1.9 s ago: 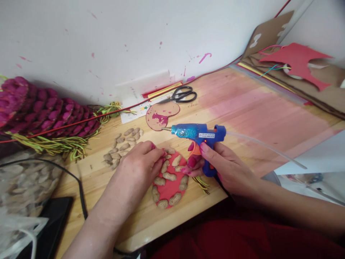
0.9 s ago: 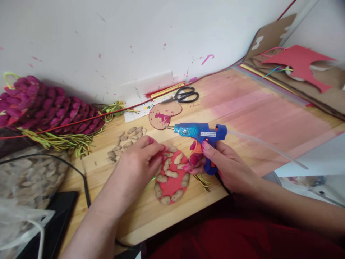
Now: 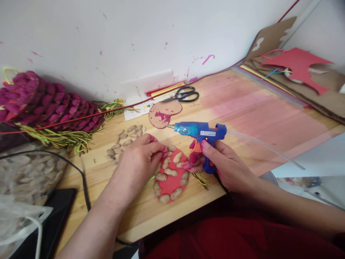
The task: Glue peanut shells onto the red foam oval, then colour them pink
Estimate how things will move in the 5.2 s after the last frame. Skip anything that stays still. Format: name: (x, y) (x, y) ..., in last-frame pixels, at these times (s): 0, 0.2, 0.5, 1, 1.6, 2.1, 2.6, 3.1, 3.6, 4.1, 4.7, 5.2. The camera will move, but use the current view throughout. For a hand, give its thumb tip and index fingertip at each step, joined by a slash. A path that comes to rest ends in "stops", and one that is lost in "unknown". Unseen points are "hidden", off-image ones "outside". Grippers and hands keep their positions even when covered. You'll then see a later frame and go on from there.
left hand: (162, 150)/(165, 152) (163, 150)/(165, 153) (161, 151)/(166, 153) (161, 152)/(165, 155) (161, 162)/(168, 159) (163, 166)/(170, 159) (168, 166)/(170, 162) (173, 161)/(170, 163) (173, 161)/(171, 163) (172, 161)/(171, 162) (170, 165)/(171, 164) (143, 158)/(146, 158)

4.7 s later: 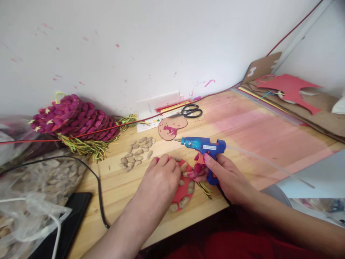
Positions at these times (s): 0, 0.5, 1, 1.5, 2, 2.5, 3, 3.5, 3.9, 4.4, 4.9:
blue hot glue gun: (204, 146) (209, 146) (208, 147) (208, 147) (210, 147) (212, 155) (209, 160) (209, 160) (211, 159) stops
peanut shell: hidden (156, 176) (161, 169) (162, 168) (162, 167) (163, 151) (164, 152) stops
left hand: (176, 174)/(178, 173) (154, 167)/(156, 166) (157, 162)/(161, 162) (164, 163)/(166, 164) (163, 158)/(167, 158) (165, 156)/(163, 154) stops
right hand: (202, 155)/(198, 161) (207, 155)/(202, 159) (207, 156)/(200, 158) (207, 156)/(200, 158) (209, 158)/(203, 165) (211, 169)/(211, 185) (208, 174)/(208, 187) (208, 173)/(208, 189) (208, 173)/(208, 187) (210, 170)/(207, 184) (210, 170)/(208, 182)

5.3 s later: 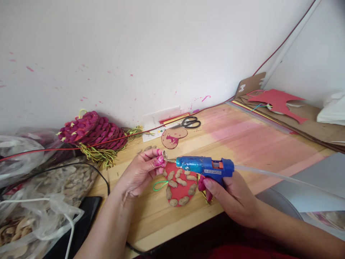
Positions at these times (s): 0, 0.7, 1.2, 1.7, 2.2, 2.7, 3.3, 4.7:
blue hot glue gun: (206, 167) (206, 167) (206, 166) (204, 164) (201, 151) (198, 151) stops
peanut shell: (164, 155) (164, 155) (164, 155) (163, 155) (166, 168) hidden hidden hidden
left hand: (166, 159)/(163, 156) (166, 159)/(163, 157) (166, 158)/(163, 157) (164, 158)/(162, 157) (165, 165)/(168, 165) (167, 165)/(170, 168) (168, 165)/(171, 168) (163, 163)/(168, 165)
right hand: (205, 180)/(204, 190) (204, 179)/(207, 192) (204, 179)/(207, 192) (203, 175)/(206, 188) (200, 157)/(199, 167) (198, 156)/(194, 165) stops

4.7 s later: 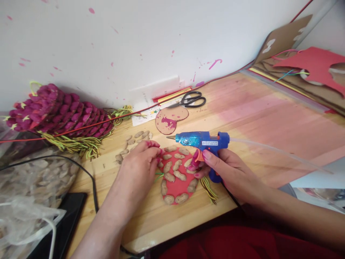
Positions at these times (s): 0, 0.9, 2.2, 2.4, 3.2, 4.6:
blue hot glue gun: (204, 142) (202, 142) (205, 141) (206, 141) (205, 140) (214, 135)
left hand: (157, 154)/(164, 156) (162, 155)/(166, 162) (165, 169)/(172, 164) (168, 169)/(171, 165) (170, 170)/(171, 166) (149, 150)/(157, 146)
right hand: (202, 150)/(196, 157) (200, 150)/(194, 156) (201, 150)/(198, 158) (201, 150)/(199, 158) (201, 151)/(198, 157) (210, 144)/(205, 150)

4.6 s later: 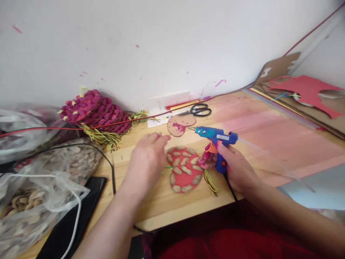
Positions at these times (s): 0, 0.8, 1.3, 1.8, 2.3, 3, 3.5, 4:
blue hot glue gun: (218, 137) (224, 136) (221, 138) (220, 138) (222, 140) (207, 151) (220, 142) (226, 136)
red foam oval with tassel: (184, 169) (185, 166) (185, 165) (185, 164) (186, 164) stops
left hand: (165, 146)/(170, 144) (168, 154)/(177, 136) (172, 166)/(177, 143) (170, 174)/(176, 143) (141, 134)/(142, 132) (134, 143)/(137, 145) (146, 141)/(149, 144) (146, 140)/(147, 148)
right hand: (215, 143)/(210, 150) (222, 142)/(214, 142) (219, 143)/(213, 146) (217, 145)/(212, 149) (217, 148)/(211, 153) (209, 160)/(210, 167) (220, 149)/(214, 152) (226, 143)/(219, 144)

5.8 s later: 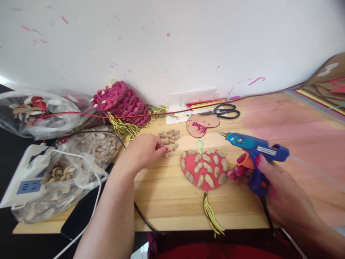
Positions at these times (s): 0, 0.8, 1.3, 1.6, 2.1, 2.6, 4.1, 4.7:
blue hot glue gun: (258, 148) (257, 148) (257, 148) (261, 149) (231, 176) (259, 155) (256, 153) (254, 153)
peanut shell: hidden hidden hidden (153, 145) (152, 144) (191, 162) (197, 176) (193, 169)
left hand: (163, 147)/(159, 155) (145, 145)/(153, 145) (146, 147)/(152, 149) (148, 148)/(152, 149) (149, 149)/(150, 149) (187, 162)/(189, 164) (194, 178)/(195, 183) (188, 169)/(186, 173)
right hand: (255, 156)/(245, 160) (252, 159)/(244, 156) (252, 156)/(245, 157) (260, 156)/(245, 159) (237, 189)/(218, 185) (258, 164)/(244, 164) (255, 160)/(244, 165) (253, 160)/(244, 165)

